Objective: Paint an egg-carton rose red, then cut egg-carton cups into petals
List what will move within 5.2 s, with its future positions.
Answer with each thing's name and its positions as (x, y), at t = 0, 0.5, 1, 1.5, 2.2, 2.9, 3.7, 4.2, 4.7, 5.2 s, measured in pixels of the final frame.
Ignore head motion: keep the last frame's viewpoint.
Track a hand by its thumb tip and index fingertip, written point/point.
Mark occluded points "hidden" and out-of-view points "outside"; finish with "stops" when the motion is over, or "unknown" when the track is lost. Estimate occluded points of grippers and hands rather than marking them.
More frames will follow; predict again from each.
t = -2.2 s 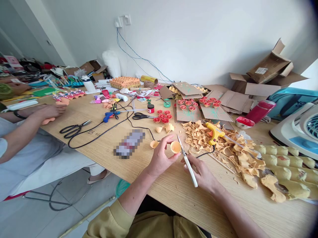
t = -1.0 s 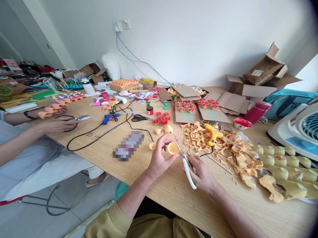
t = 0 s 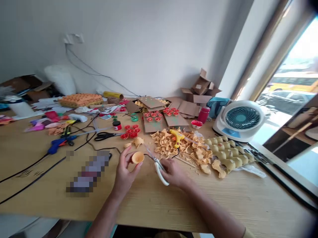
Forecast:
white-handled scissors: (157, 165) (161, 164) (159, 169) (158, 169) (162, 161) (160, 164) (162, 161) (161, 162) (165, 158) (160, 161)
orange egg-carton cup: (138, 158) (138, 157) (140, 159) (140, 159) (111, 156) (115, 160) hidden hidden (116, 159) (116, 159)
orange egg-carton cup: (128, 145) (128, 145) (128, 145) (128, 145) (128, 145) (128, 145) (128, 144) (130, 146) (146, 147) (144, 149)
left hand: (142, 160)/(132, 146) (144, 161)/(135, 146) (145, 163)/(137, 147) (146, 164)/(138, 147) (117, 159)/(115, 149) (115, 164)/(120, 155) (130, 145)/(132, 140) (131, 148)/(132, 144) (147, 150)/(147, 150) (147, 153)/(147, 154)
right hand: (159, 168)/(165, 171) (160, 169)/(166, 173) (156, 174)/(162, 176) (156, 173)/(163, 176) (160, 166)/(167, 171) (158, 168)/(167, 173) (159, 167)/(165, 172) (158, 166)/(165, 172) (162, 162)/(166, 169) (158, 166)/(164, 172)

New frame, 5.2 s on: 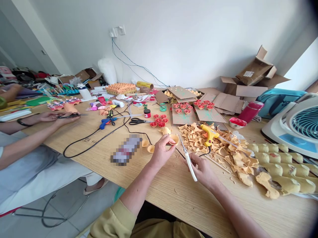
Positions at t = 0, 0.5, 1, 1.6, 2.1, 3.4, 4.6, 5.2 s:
orange egg-carton cup: (173, 139) (174, 138) (172, 139) (174, 142) (176, 143) (173, 138) (179, 143) (178, 142)
left hand: (174, 145)/(174, 146) (176, 144)/(176, 143) (175, 144)/(173, 145) (177, 147)/(175, 138) (180, 149)/(175, 138) (176, 144)/(172, 134) (179, 148)/(178, 139) (177, 147)/(177, 138)

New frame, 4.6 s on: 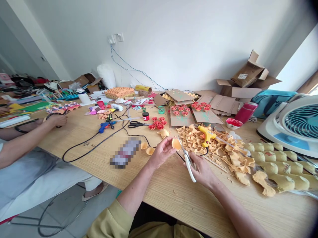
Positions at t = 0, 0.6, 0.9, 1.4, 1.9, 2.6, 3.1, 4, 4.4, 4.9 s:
white-handled scissors: (186, 157) (187, 158) (186, 158) (185, 158) (187, 157) (187, 156) (187, 157) (190, 154) stops
orange egg-carton cup: (176, 144) (175, 143) (173, 142) (173, 141) (176, 146) (173, 143) (171, 141) (170, 140) (173, 141) (172, 140)
left hand: (177, 149)/(176, 140) (175, 148)/(175, 139) (171, 144)/(173, 138) (174, 146)/(172, 138) (177, 151)/(176, 142) (171, 145)/(174, 139) (168, 141)/(172, 138) (171, 144)/(170, 136) (173, 143)/(175, 141) (174, 145)/(173, 138)
right hand: (184, 162)/(190, 165) (185, 161)/(191, 167) (184, 161)/(192, 168) (183, 161)/(192, 167) (185, 161)/(191, 167) (185, 160)/(188, 166) (184, 161)/(189, 169) (190, 154)/(187, 164) (195, 149)/(188, 162) (193, 153)/(187, 161)

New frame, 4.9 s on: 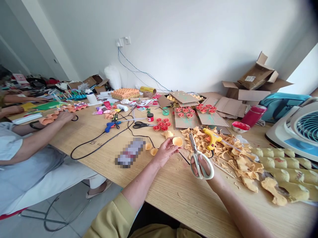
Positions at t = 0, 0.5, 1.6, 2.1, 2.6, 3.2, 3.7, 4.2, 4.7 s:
white-handled scissors: (197, 155) (192, 159) (191, 160) (192, 158) (193, 158) (192, 158) (194, 160) (192, 161) (192, 162)
orange egg-carton cup: (177, 141) (176, 142) (174, 143) (175, 142) (175, 142) (175, 141) (177, 143) (180, 147) (181, 150)
left hand: (179, 146)/(177, 140) (177, 146)/(176, 140) (176, 146)/(175, 141) (176, 147)/(174, 142) (175, 146)/(174, 140) (175, 146)/(174, 139) (177, 149)/(176, 141) (180, 153)/(180, 144) (182, 157)/(183, 147)
right hand: (199, 155)/(192, 164) (189, 163)/(191, 171) (188, 164)/(191, 172) (189, 163)/(193, 171) (188, 163)/(193, 171) (188, 163)/(192, 168) (191, 165)/(194, 168) (189, 166)/(195, 169) (189, 167)/(194, 169)

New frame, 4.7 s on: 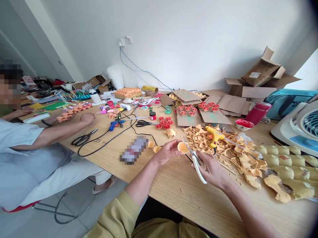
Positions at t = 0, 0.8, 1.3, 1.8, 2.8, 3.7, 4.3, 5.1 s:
white-handled scissors: (194, 159) (194, 158) (195, 158) (195, 159) (199, 153) (193, 156) (193, 155) (199, 153)
orange egg-carton cup: (183, 147) (182, 147) (181, 145) (183, 149) (178, 141) (178, 142) (177, 143) (181, 148)
left hand: (184, 154)/(185, 144) (181, 152)/(184, 144) (178, 149)/(180, 143) (181, 152)/(183, 147) (181, 147)/(181, 137) (183, 147)/(182, 140) (184, 148)/(181, 140) (188, 155)/(185, 146)
right hand: (191, 164)/(196, 165) (193, 163)/(200, 168) (195, 162)/(202, 168) (194, 163)/(200, 167) (196, 155)/(198, 165) (189, 160)/(195, 168) (190, 161)/(195, 168) (194, 156)/(197, 163)

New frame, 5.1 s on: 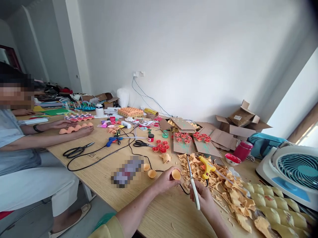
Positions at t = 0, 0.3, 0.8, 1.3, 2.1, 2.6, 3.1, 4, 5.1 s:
white-handled scissors: (193, 182) (189, 186) (191, 185) (193, 188) (190, 190) (190, 189) (193, 184) (194, 182) (191, 183)
orange egg-carton cup: (176, 175) (175, 173) (175, 168) (177, 171) (179, 175) (180, 175) (178, 172) (175, 169) (173, 174)
left hand: (182, 183)/(180, 174) (180, 180)/(179, 172) (179, 175)/(177, 164) (180, 180)/(179, 169) (182, 183)/(184, 172) (183, 184)/(184, 173) (181, 180)/(181, 168) (180, 175)/(179, 165) (180, 179)/(178, 174)
right hand: (188, 185)/(190, 194) (186, 187)/(191, 196) (190, 187)/(196, 196) (191, 191)/(196, 197) (189, 193)/(194, 196) (191, 193)/(196, 197) (191, 187)/(198, 196) (195, 181)/(190, 191) (190, 184)/(189, 195)

